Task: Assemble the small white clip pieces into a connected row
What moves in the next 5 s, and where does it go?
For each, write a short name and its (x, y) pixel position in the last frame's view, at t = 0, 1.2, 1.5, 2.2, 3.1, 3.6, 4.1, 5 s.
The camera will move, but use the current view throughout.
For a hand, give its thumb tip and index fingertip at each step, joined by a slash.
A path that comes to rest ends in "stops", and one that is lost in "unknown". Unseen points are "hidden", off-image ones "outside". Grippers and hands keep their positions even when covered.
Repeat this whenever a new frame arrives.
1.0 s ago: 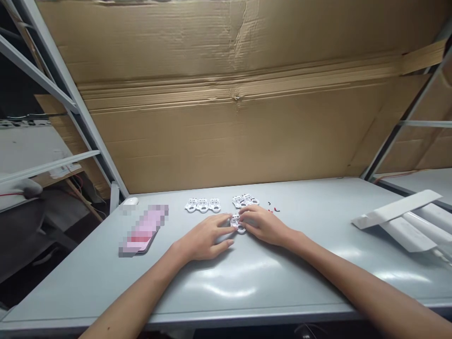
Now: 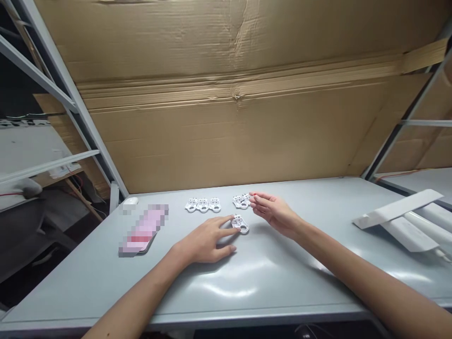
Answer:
white ring clip piece: (239, 224) (240, 224) (240, 224) (235, 220) (229, 211) (225, 205) stops
white ring clip piece: (240, 202) (240, 202) (240, 202) (240, 202) (240, 202) (240, 202) (241, 202) (232, 224)
small red backing strip: (252, 194) (252, 200) (249, 202) (268, 201) (272, 210) stops
left hand: (235, 251)/(243, 232) (234, 252)/(242, 231) (234, 251)/(243, 231) (232, 245)/(237, 228) (232, 235)/(234, 219) (229, 227)/(229, 212) (229, 228)/(229, 213) (231, 235)/(231, 223)
right hand: (251, 198)/(248, 197) (255, 200)/(245, 204) (250, 211)/(244, 204) (272, 204)/(262, 202) (244, 234)/(240, 232) (243, 232)/(238, 227) (242, 227)/(236, 215) (237, 234)/(226, 222)

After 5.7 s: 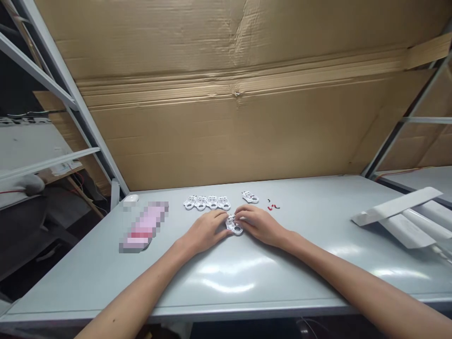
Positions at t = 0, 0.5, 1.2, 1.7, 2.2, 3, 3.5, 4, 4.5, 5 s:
white ring clip piece: (234, 225) (233, 225) (233, 224) (233, 225) (233, 226) (232, 222) (240, 208) (236, 201) stops
small red backing strip: hidden (250, 194) (251, 199) (265, 192) (270, 201) hidden hidden hidden hidden hidden
left hand: (234, 231)/(233, 221) (231, 230)/(232, 219) (230, 230)/(233, 218) (230, 231)/(232, 218) (230, 232)/(231, 220) (229, 230)/(226, 210) (228, 226)/(228, 208) (226, 224)/(227, 208) (228, 228)/(231, 219) (229, 232)/(232, 226)
right hand: (239, 220)/(234, 223) (249, 198)/(245, 195) (249, 199)/(246, 196) (262, 194)/(261, 198) (272, 205)/(273, 210) (239, 232)/(230, 224) (244, 215)/(234, 209) (236, 222)/(234, 212) (248, 214)/(244, 203) (255, 204)/(247, 194)

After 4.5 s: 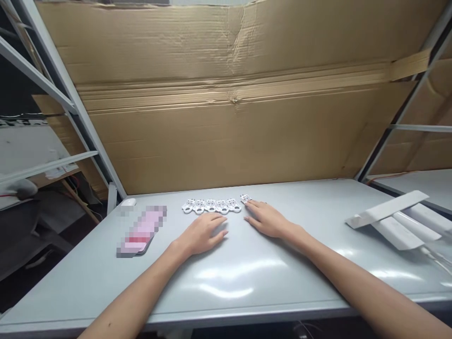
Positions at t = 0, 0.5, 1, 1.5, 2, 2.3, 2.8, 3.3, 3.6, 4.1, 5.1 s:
white ring clip piece: (246, 199) (248, 206) (249, 209) (236, 223) stops
small red backing strip: hidden hidden hidden hidden hidden hidden (237, 216) (248, 201) (248, 201) (263, 198) (263, 206)
left hand: (227, 232)/(230, 222) (228, 236)/(231, 229) (228, 236)/(230, 230) (226, 231)/(227, 231) (228, 232)/(231, 225) (230, 235)/(234, 230) (230, 236)/(235, 233) (230, 237)/(234, 232) (230, 237)/(234, 232) (230, 237)/(234, 232) (227, 235)/(231, 228)
right hand: (246, 217)/(242, 207) (254, 207)/(245, 198) (251, 213)/(242, 206) (236, 232)/(230, 218) (242, 225)/(236, 227) (241, 224)/(235, 229) (241, 219)/(237, 226) (253, 206)/(248, 198) (250, 202)/(245, 200) (265, 202)/(260, 202) (243, 237)/(232, 219)

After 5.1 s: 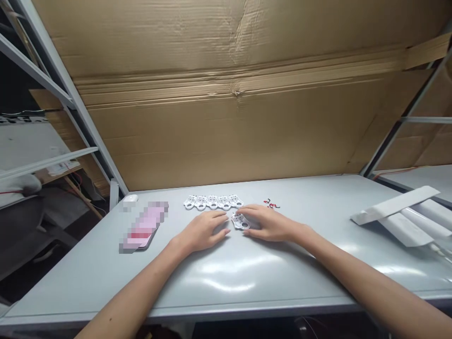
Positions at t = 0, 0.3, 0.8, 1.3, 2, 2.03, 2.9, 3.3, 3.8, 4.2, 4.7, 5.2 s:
white ring clip piece: (239, 221) (245, 211) (251, 199) (248, 197) (248, 197) (248, 197) (250, 196) stops
left hand: (229, 231)/(232, 224) (223, 222)/(225, 216) (206, 208)/(198, 201) (210, 212)/(203, 203) (215, 216)/(212, 206) (215, 216)/(212, 205) (220, 217)/(217, 207) (221, 218)/(217, 205) (224, 222)/(222, 208) (230, 232)/(228, 220) stops
right hand: (245, 233)/(234, 215) (247, 220)/(240, 206) (254, 203)/(246, 197) (245, 214)/(241, 200) (238, 228)/(232, 207) (238, 228)/(232, 207) (237, 230)/(230, 207) (237, 229)/(230, 206) (238, 224)/(232, 207) (239, 234)/(233, 218) stops

